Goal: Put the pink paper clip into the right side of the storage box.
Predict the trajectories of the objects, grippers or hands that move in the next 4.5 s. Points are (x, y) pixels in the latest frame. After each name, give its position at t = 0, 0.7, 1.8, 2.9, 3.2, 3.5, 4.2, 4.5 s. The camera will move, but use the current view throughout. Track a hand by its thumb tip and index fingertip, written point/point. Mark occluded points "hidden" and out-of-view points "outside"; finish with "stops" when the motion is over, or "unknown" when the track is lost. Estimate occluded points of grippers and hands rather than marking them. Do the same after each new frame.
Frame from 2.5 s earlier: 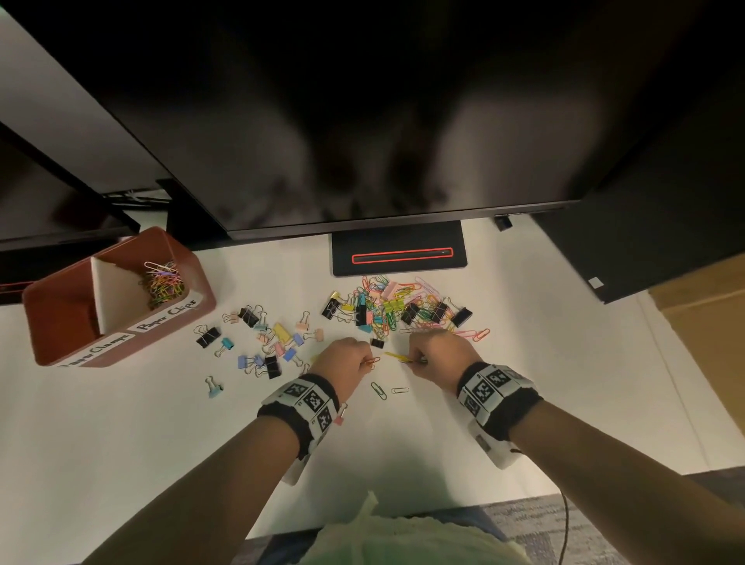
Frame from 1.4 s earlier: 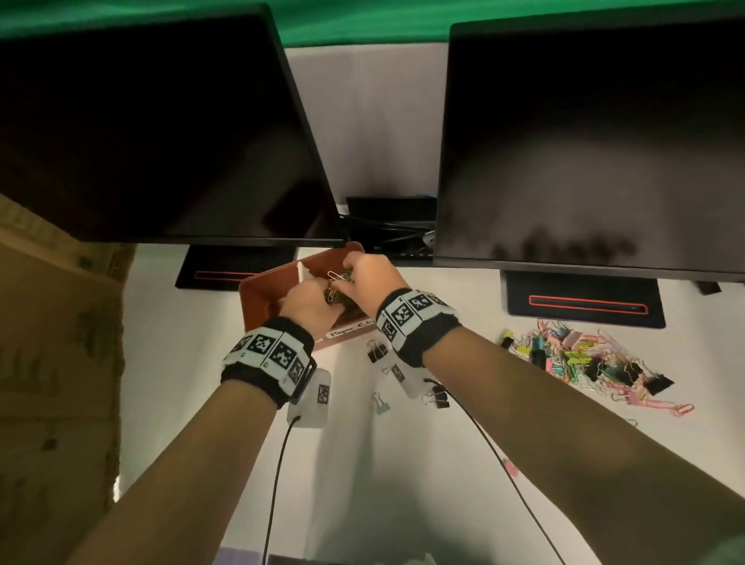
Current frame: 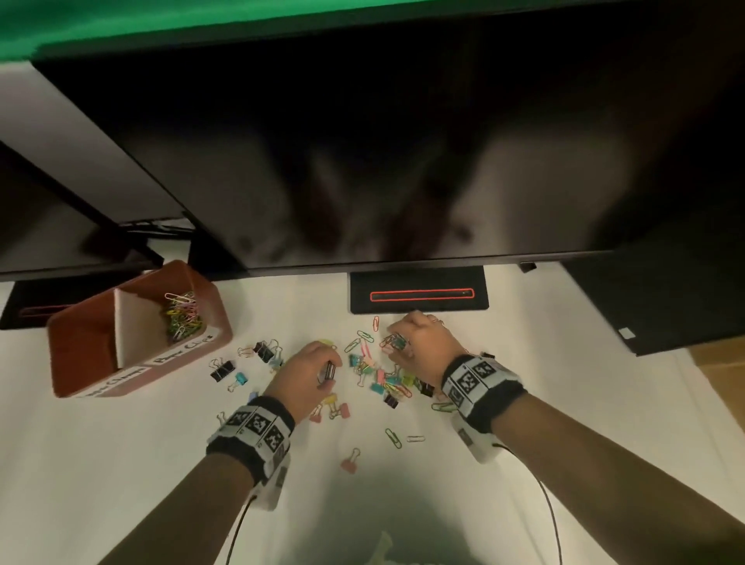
pink paper clip: hidden hidden (407, 349) (406, 356) (412, 360) (416, 353) (252, 327) (125, 306)
pink and green paper clips: (365, 339) (365, 339) (377, 337) (389, 344) (393, 346) (392, 346) (149, 300) hidden
left hand: (331, 380)/(342, 366) (382, 347)/(356, 325) (374, 340)/(370, 329) (388, 352)/(387, 338) (388, 347)/(386, 341) (380, 351)/(381, 339) (227, 299)/(226, 295) (128, 313)/(138, 314)
right hand: (391, 354)/(388, 327) (438, 354)/(429, 328) (404, 350)/(405, 345) (415, 352)/(408, 349) (419, 351)/(412, 351) (417, 347)/(413, 346) (256, 327)/(255, 324) (123, 302)/(123, 285)

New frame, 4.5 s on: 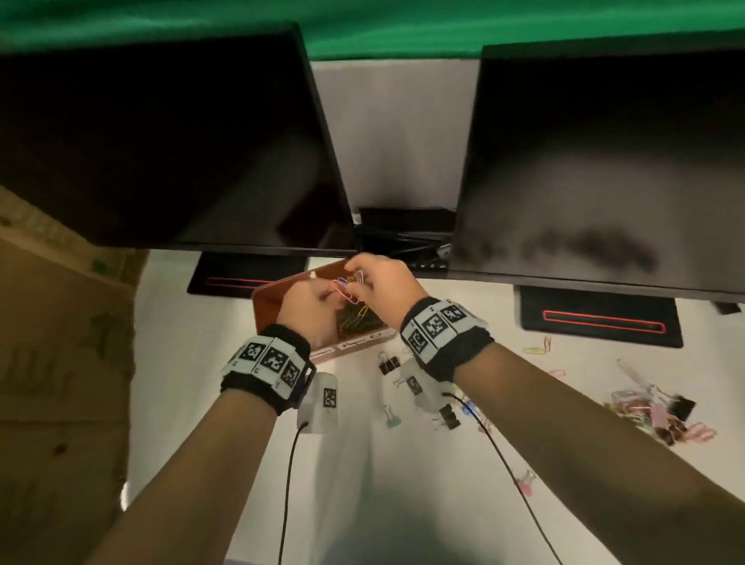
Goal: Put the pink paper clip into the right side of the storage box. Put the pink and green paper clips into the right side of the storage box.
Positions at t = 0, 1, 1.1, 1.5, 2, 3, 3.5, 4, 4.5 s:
bunch of pink paper clips: hidden (551, 376) (556, 382) (632, 365) (619, 375) (635, 416) (640, 411) (645, 400) (645, 414)
yellow and red paper clips: hidden (539, 348) (544, 348) (549, 342) (556, 356) hidden hidden (554, 366) (573, 386)
small pink binder clip: hidden hidden hidden hidden hidden (562, 396) (559, 383) (535, 339) (532, 339)
left hand: (341, 295)/(351, 298) (537, 348)/(534, 343) (535, 349)/(534, 348) (561, 345)/(542, 337) (558, 352)/(551, 352) (586, 395)/(571, 390) (574, 396)/(576, 371) (556, 365)/(554, 339) (577, 379)/(568, 376)
right hand: (348, 284)/(344, 269) (554, 375)/(561, 377) (563, 376)/(567, 377) (636, 362)/(640, 355) (630, 372)/(620, 370) (644, 423)/(637, 418) (651, 413)/(648, 413) (660, 402)/(652, 401) (662, 412)/(648, 408)

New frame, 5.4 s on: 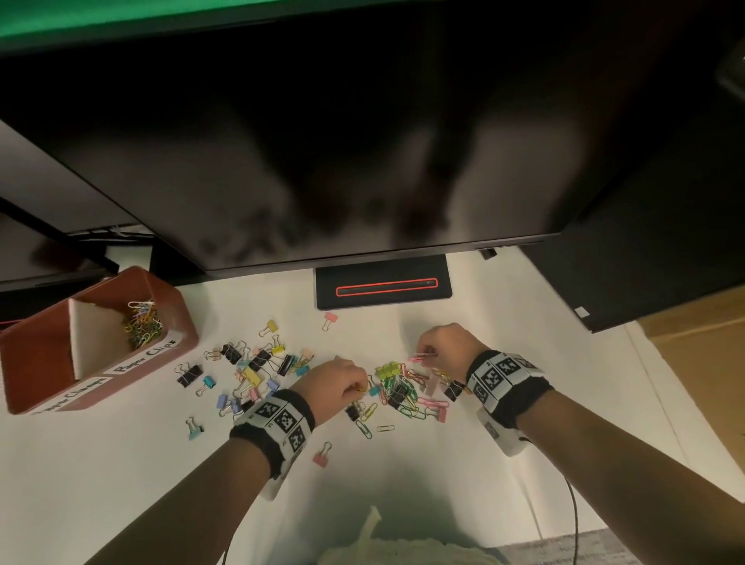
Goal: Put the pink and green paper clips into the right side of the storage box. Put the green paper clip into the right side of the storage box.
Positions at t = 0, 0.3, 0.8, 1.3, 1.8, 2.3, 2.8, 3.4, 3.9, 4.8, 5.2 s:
bunch of pink paper clips: (418, 356) (417, 352) (402, 370) (231, 326) (113, 311) hidden hidden hidden hidden hidden hidden
yellow and red paper clips: (353, 387) (349, 399) (256, 363) (147, 322) (115, 313) hidden hidden hidden hidden hidden hidden
small black binder clip: (353, 412) (353, 412) (353, 412) (353, 412) (353, 412) (353, 412) (342, 406) (317, 380) stops
black binder clip: (398, 395) (398, 395) (398, 395) (395, 395) (393, 396) (390, 397) (400, 387) (427, 324) stops
green paper clips: hidden hidden hidden hidden hidden hidden hidden hidden (409, 401) (395, 384) (392, 382)
left hand: (362, 388)/(365, 387) (353, 400)/(360, 396) (351, 393)/(351, 389) (160, 330)/(151, 333) (103, 325)/(115, 301) (332, 411)/(335, 389) (350, 410)/(349, 399) (291, 360)/(300, 351) (286, 353)/(293, 345) (314, 361)/(313, 358) (315, 360)/(320, 358)
right hand: (423, 357)/(421, 357) (420, 353)/(413, 349) (401, 371)/(395, 368) (232, 330)/(230, 323) (109, 325)/(109, 301) (387, 418)/(393, 371) (400, 404)/(400, 375) (406, 422)/(396, 398) (426, 401)/(419, 356) (403, 385)/(398, 379) (402, 382)/(398, 376)

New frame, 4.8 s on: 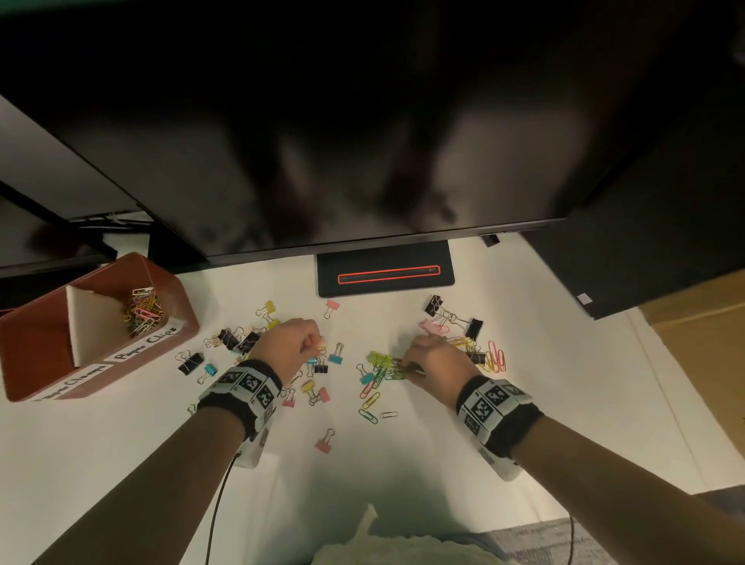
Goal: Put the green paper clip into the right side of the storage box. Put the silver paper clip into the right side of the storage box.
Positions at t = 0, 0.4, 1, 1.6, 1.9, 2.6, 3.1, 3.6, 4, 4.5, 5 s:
green paper clips: (398, 370) (395, 369) (401, 372) (391, 379) (391, 379) (385, 372) (390, 375) (388, 377) (231, 322) (114, 295) hidden
bunch of colored paper clips: hidden hidden (369, 393) (355, 376) (356, 378) (358, 382) (374, 406) (370, 400) (192, 327) (101, 318) hidden
left hand: (316, 348)/(315, 345) (317, 347)/(322, 345) (374, 401)/(369, 381) (353, 377)/(351, 366) (352, 376)/(353, 371) (354, 377)/(355, 372) (370, 401)/(370, 398) (367, 397)/(368, 391) (194, 333)/(194, 326) (110, 317)/(118, 295) (349, 362)/(359, 333)
right hand: (406, 371)/(401, 366) (405, 369)/(401, 362) (401, 389)/(397, 358) (399, 377)/(394, 374) (396, 378)/(374, 360) (396, 372)/(391, 363) (403, 374)/(400, 373) (400, 377)/(398, 378) (244, 321)/(243, 319) (116, 308)/(119, 287) (420, 350)/(400, 331)

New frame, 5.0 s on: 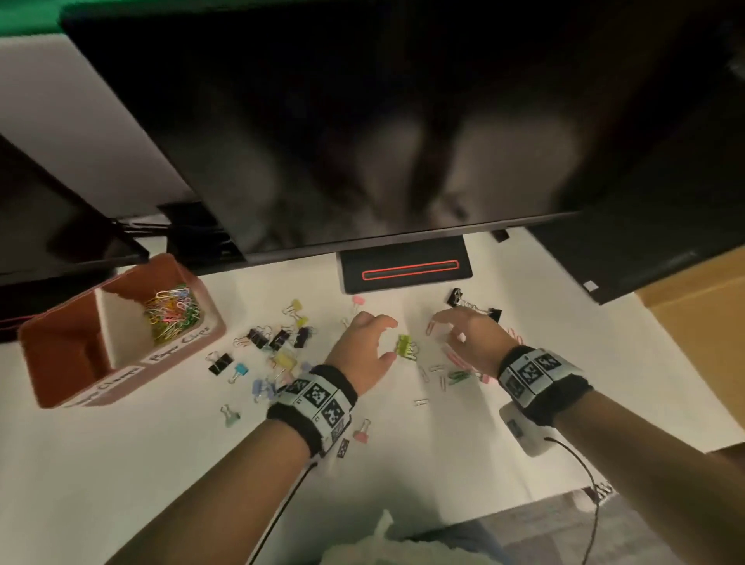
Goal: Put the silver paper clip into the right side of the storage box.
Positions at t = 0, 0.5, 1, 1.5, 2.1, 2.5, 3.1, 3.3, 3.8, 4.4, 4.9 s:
lime green binder clip: (404, 346) (397, 330) stops
silver paper clip: hidden (446, 381) (446, 381) (446, 381) (446, 381) (446, 381) (450, 380) (451, 380) (442, 385) (299, 341) (150, 296)
silver paper clip: hidden (427, 375) (427, 375) (427, 375) (427, 375) (427, 375) (436, 375) (424, 369) (409, 370) hidden hidden
left hand: (392, 350)/(399, 324) (406, 342)/(406, 314) (428, 378)/(424, 349) (417, 361)/(415, 357) (417, 374)/(411, 367) (411, 376)/(414, 366) (435, 366)/(435, 364) (425, 361)/(424, 359) (405, 359)/(406, 356) (362, 348)/(367, 337) (135, 316)/(145, 320)
right hand: (454, 338)/(433, 321) (451, 348)/(444, 351) (454, 373)/(439, 353) (445, 357)/(439, 356) (448, 359)/(442, 358) (456, 362)/(449, 362) (466, 374)/(457, 377) (459, 379)/(444, 375) (450, 377)/(443, 380) (410, 354)/(400, 355) (141, 299)/(139, 283)

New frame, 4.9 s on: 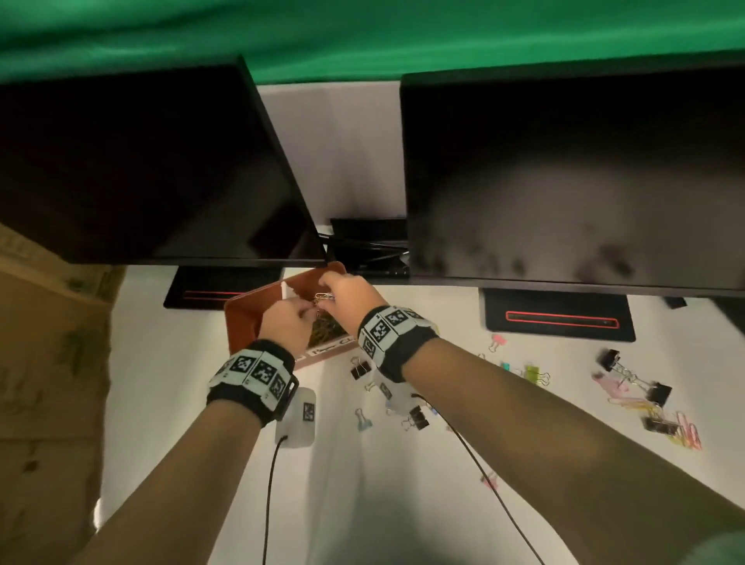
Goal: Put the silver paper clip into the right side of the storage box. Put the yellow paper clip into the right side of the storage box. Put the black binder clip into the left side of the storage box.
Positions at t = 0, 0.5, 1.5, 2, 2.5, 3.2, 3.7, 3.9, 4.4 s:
yellow paper clip: hidden hidden hidden (689, 425) (684, 424) (563, 350) (314, 292) hidden hidden
yellow and pink paper clips: hidden hidden (626, 402) (632, 398) (623, 401) (467, 348) hidden hidden hidden
left hand: (308, 312)/(311, 316) (489, 348)/(498, 343) (603, 372)/(597, 353) (627, 393)/(625, 377) (609, 393)/(610, 390) (462, 360)/(467, 359) (312, 313)/(306, 304) (321, 335)/(320, 318) (364, 421)/(366, 411)
right hand: (321, 299)/(318, 284) (546, 376)/(537, 361) (675, 426)/(662, 407) (696, 431)/(680, 411) (690, 422)/(681, 422) (570, 353)/(555, 347) (324, 297)/(311, 288) (324, 301)/(319, 288) (408, 435)/(382, 392)

